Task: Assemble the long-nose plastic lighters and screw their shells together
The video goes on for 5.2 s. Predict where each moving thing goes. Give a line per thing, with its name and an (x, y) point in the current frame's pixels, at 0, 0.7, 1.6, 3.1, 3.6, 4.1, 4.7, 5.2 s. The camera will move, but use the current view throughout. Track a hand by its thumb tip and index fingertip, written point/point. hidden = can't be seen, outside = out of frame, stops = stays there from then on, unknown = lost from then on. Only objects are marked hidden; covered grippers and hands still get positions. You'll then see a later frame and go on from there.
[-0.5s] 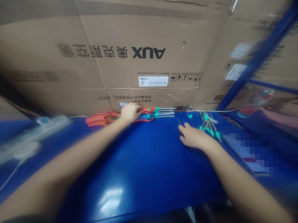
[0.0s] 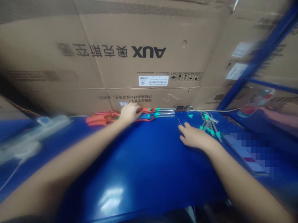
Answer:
blue long-nose lighter: (150, 116) (150, 116) (150, 116) (153, 121) stops
orange long-nose lighter: (150, 110) (150, 110) (151, 110) (153, 113) (151, 111) (151, 115) stops
left hand: (142, 111)/(142, 110) (142, 111)/(141, 109) (144, 111)/(144, 111) (145, 112)/(143, 111) (142, 111)/(141, 110) (144, 118)/(142, 116) (150, 125)/(149, 121) (145, 125)/(146, 123)

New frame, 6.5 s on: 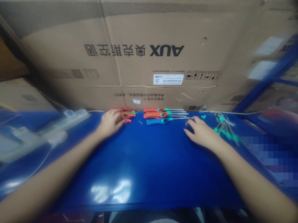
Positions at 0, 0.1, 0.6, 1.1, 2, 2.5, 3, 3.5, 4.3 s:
orange lighter shell half: hidden hidden hidden (121, 127) (156, 147) (162, 154) (158, 157) stops
orange lighter shell half: hidden hidden hidden (121, 125) (154, 143) stops
left hand: (125, 120)/(123, 118) (125, 120)/(124, 118) (124, 120)/(120, 120) (131, 129)/(127, 130) (153, 151)/(155, 137) (150, 146)/(155, 139) (154, 151)/(161, 144) (153, 153)/(159, 145) (154, 153)/(158, 147)
right hand: (186, 129)/(187, 127) (185, 130)/(186, 127) (185, 130)/(185, 128) (183, 131)/(183, 129) (168, 142)/(168, 144) (175, 147)/(185, 151) (167, 152)/(166, 147) (169, 150)/(164, 149) (168, 151)/(165, 150)

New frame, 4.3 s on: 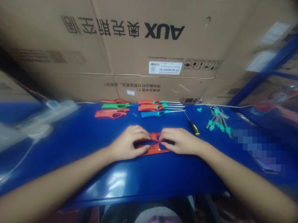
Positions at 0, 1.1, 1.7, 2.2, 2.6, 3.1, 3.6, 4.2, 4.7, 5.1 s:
orange lighter shell half: (154, 149) (155, 149) (156, 148) (152, 142) (151, 141) (151, 141) (150, 141) (146, 140) stops
orange lighter shell half: (150, 137) (151, 137) (153, 136) (148, 133) (147, 132) (148, 131) (147, 132) (145, 130) stops
lighter valve with tube and wires: hidden hidden hidden hidden (214, 106) (210, 111) (217, 104) (163, 118) (159, 134) (158, 138)
left hand: (149, 147)/(153, 141) (148, 156)/(156, 141) (150, 156)/(158, 146) (145, 147)/(153, 141) (146, 146)/(152, 140) (146, 146)/(152, 141) (145, 146)/(151, 141) (144, 139)/(144, 133) (144, 139)/(149, 134) (144, 138)/(148, 133)
right hand: (163, 144)/(160, 143) (187, 117)/(187, 117) (209, 121)/(213, 117) unknown

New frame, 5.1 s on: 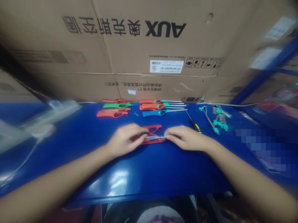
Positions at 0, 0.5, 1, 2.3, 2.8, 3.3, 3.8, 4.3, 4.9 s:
left hand: (145, 137)/(149, 133) (148, 137)/(150, 138) (145, 136)/(150, 133) (146, 139)/(150, 138) (147, 140)/(151, 138) stops
right hand: (166, 137)/(165, 141) (164, 141)/(175, 143) (166, 135)/(168, 141) (167, 140)/(166, 140) (164, 140)/(164, 141) (165, 141)/(162, 142) (160, 146)/(158, 145) (156, 147)/(153, 146) (156, 145)/(156, 145)

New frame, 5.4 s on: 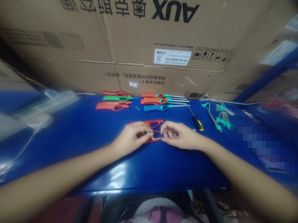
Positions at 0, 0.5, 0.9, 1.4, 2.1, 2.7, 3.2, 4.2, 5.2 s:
right hand: (163, 139)/(163, 136) (164, 139)/(161, 139) (163, 138)/(163, 140) (163, 137)/(163, 139) (163, 138)/(159, 139) stops

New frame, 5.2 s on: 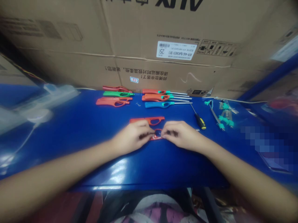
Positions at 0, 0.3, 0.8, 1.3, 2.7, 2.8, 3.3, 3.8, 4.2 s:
left hand: (152, 135)/(157, 133) (154, 137)/(157, 135) (153, 139)/(157, 136) (147, 143)/(155, 133) (150, 139)/(155, 131) (151, 140)/(156, 131) (151, 137)/(156, 132) (153, 137)/(156, 133) (154, 137)/(157, 133)

